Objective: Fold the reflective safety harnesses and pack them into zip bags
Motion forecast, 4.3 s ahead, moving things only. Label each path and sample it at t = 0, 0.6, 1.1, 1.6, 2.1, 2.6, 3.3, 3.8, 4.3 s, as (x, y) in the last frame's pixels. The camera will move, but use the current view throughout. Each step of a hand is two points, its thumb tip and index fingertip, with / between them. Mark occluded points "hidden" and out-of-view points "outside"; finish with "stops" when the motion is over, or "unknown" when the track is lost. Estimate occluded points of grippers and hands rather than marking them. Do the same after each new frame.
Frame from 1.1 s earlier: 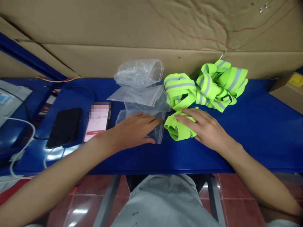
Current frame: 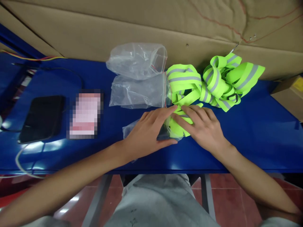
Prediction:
neon yellow reflective safety harness: (182, 124) (177, 129) (178, 125) (179, 132) (181, 130) (177, 135) (175, 134) (177, 136) (174, 132)
clear plastic zip bag: (148, 132) (150, 153) (149, 138) (143, 138) (143, 142) (144, 145) (148, 143) (150, 143) (154, 137)
left hand: (175, 141)/(178, 108) (186, 150)/(177, 101) (175, 139)/(180, 113) (178, 149)/(190, 110) (177, 146)/(172, 116) (177, 148)/(178, 123) (182, 147)/(181, 109) (185, 151)/(185, 113) (189, 150)/(189, 108)
right hand: (187, 122)/(173, 116) (184, 129)/(175, 123) (181, 142)/(178, 112) (177, 133)/(175, 125) (184, 124)/(181, 121) (179, 138)/(173, 136) (181, 134)/(176, 121) (175, 141)/(175, 125) (179, 139)/(179, 139)

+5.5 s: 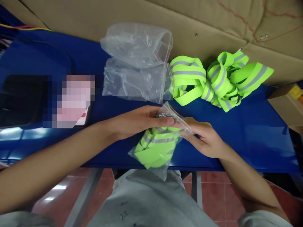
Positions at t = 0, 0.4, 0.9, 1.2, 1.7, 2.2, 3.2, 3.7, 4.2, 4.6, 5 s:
neon yellow reflective safety harness: (157, 146) (155, 138) (154, 138) (153, 136) (152, 136) (151, 138) (153, 144) (154, 147) (154, 151) (156, 154) (156, 155)
clear plastic zip bag: (160, 142) (156, 133) (156, 134) (155, 132) (154, 132) (153, 134) (154, 141) (155, 143) (155, 147) (157, 150) (158, 151)
left hand: (176, 122)/(182, 111) (171, 109)/(173, 112) (165, 104)/(168, 115) (163, 101)/(169, 112) (162, 100)/(168, 111) (155, 95)/(164, 107) (163, 105)/(170, 113) (165, 109)/(172, 116) (169, 113)/(175, 117) (171, 117)/(171, 125) (170, 118)/(168, 129)
right hand: (183, 136)/(171, 127) (186, 125)/(193, 126) (191, 127)/(202, 126) (192, 132)/(191, 124) (185, 130)/(184, 124) (182, 128)/(185, 134) (177, 131)/(181, 134) (176, 131)/(180, 133) (174, 129)/(177, 132) (173, 127)/(177, 131) (172, 126)/(176, 130)

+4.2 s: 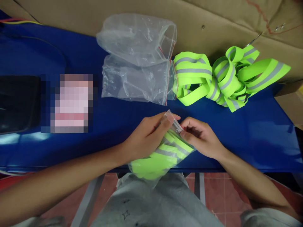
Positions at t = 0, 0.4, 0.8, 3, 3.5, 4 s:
neon yellow reflective safety harness: (159, 156) (161, 159) (162, 160) (267, 148) stops
clear plastic zip bag: (160, 151) (162, 155) (163, 156) (262, 145) stops
neon yellow reflective safety harness: (193, 77) (193, 77) (193, 77) (171, 142) (182, 148) (186, 162)
left hand: (175, 117)/(181, 120) (177, 121)/(176, 128) (176, 122)/(174, 133) (181, 134)/(180, 115) (170, 181)/(175, 152) (181, 137)/(191, 124)
right hand: (180, 133)/(183, 136) (178, 131)/(182, 135) (178, 130)/(181, 134) (162, 226)/(138, 217) (181, 101)/(179, 80) (196, 110)/(193, 113)

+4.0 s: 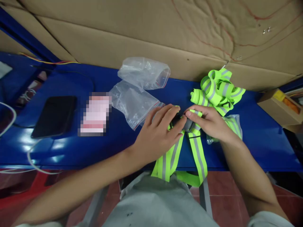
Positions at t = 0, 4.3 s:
neon yellow reflective safety harness: (181, 148) (166, 141)
right hand: (187, 113)/(186, 116) (187, 153)/(180, 144)

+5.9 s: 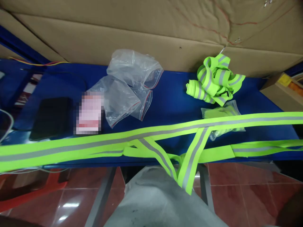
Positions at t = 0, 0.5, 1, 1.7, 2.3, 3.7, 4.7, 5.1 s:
neon yellow reflective safety harness: hidden hidden (167, 153) (163, 146) (167, 145) (170, 132) (169, 133) (168, 136)

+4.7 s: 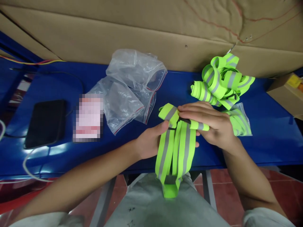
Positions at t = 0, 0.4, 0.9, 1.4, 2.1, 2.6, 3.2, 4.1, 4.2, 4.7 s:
neon yellow reflective safety harness: (177, 144) (174, 145) (177, 141) (167, 147) (172, 145) (173, 140) (177, 131) (173, 125) (173, 124) (176, 120)
left hand: (169, 120)/(191, 123) (184, 128)/(188, 126) (180, 134)/(196, 136) (173, 126)/(179, 115) (176, 129)/(181, 124) (181, 128)/(184, 125) (167, 117)/(186, 120) (179, 138)/(170, 101) (180, 136)/(168, 101) (176, 122)/(182, 115)
right hand: (188, 128)/(179, 116) (192, 147)/(180, 107) (187, 119)/(186, 105) (180, 137)/(166, 116) (178, 130)/(177, 113) (190, 130)/(181, 102) (185, 125)/(183, 113) (177, 132)/(178, 104) (177, 130)/(179, 105) (177, 122)/(187, 103)

